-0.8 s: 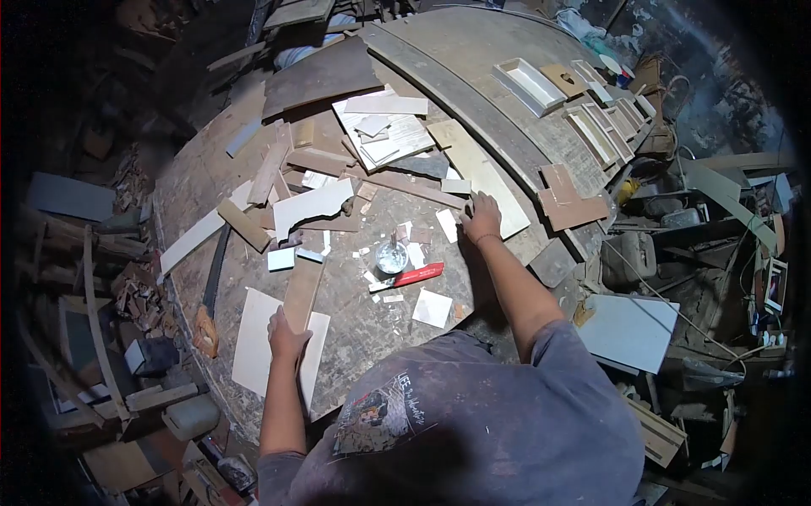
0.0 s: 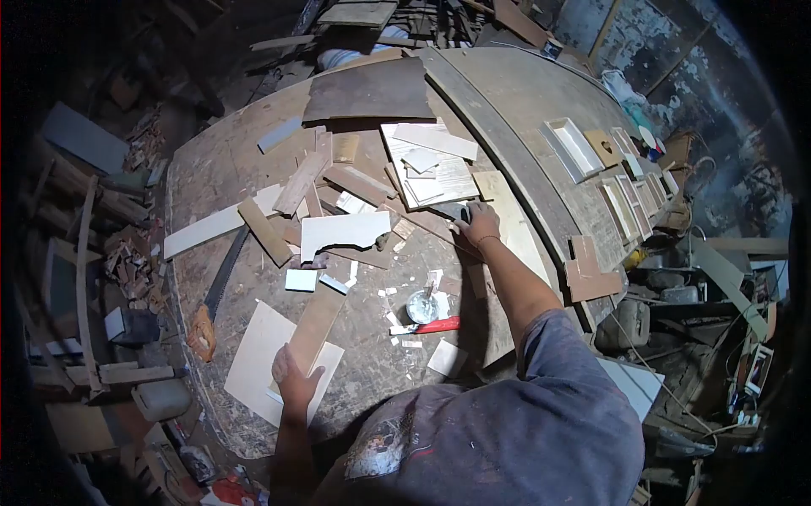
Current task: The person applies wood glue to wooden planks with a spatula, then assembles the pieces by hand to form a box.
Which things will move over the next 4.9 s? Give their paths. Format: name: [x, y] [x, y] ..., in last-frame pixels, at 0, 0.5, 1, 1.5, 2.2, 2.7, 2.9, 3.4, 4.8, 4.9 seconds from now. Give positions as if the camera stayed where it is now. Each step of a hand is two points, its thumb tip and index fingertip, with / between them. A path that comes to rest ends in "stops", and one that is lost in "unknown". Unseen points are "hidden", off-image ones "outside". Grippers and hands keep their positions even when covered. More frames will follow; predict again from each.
large wood-grain panel: [430, 164] [428, 161] [423, 166] [448, 149] [525, 238] [519, 249] [518, 249] stops
long brown plank with white end blocks: [312, 334] [312, 334] [312, 334] [312, 334] [312, 334] [312, 334] [312, 334] [312, 334] [306, 343] [300, 346]
white rectangular wood strip: [435, 140] [435, 140] [435, 145] [419, 102] [404, 190] stops
right hand: [456, 222]/[469, 206] [446, 188]/[472, 181] [437, 195]/[445, 194] [477, 157]/[487, 152] [556, 282]/[565, 283] [546, 300]/[557, 293] [541, 295]/[553, 291] [532, 252]/[543, 250] [524, 251]/[539, 249] [524, 250]/[539, 247]

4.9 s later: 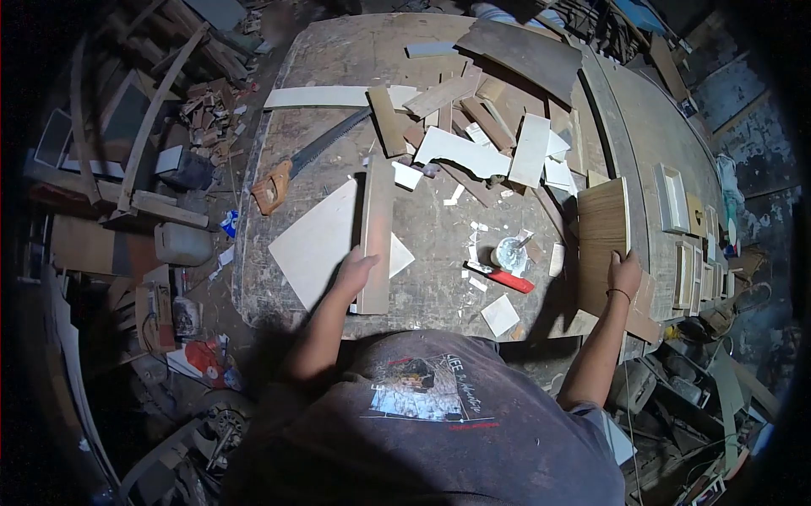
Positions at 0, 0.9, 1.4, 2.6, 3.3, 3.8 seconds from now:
large wood-grain panel: [603, 245] [576, 255] stops
left hand: [378, 257]/[375, 250] [375, 262]/[357, 249] [379, 262]/[359, 252] [380, 262]/[367, 258] [320, 270]/[295, 261] [320, 268]/[294, 254]
right hand: [614, 252]/[626, 257] [599, 263]/[619, 254] [561, 297]/[580, 287] [534, 309]/[555, 295] [534, 308]/[553, 295] [528, 298]/[552, 286]

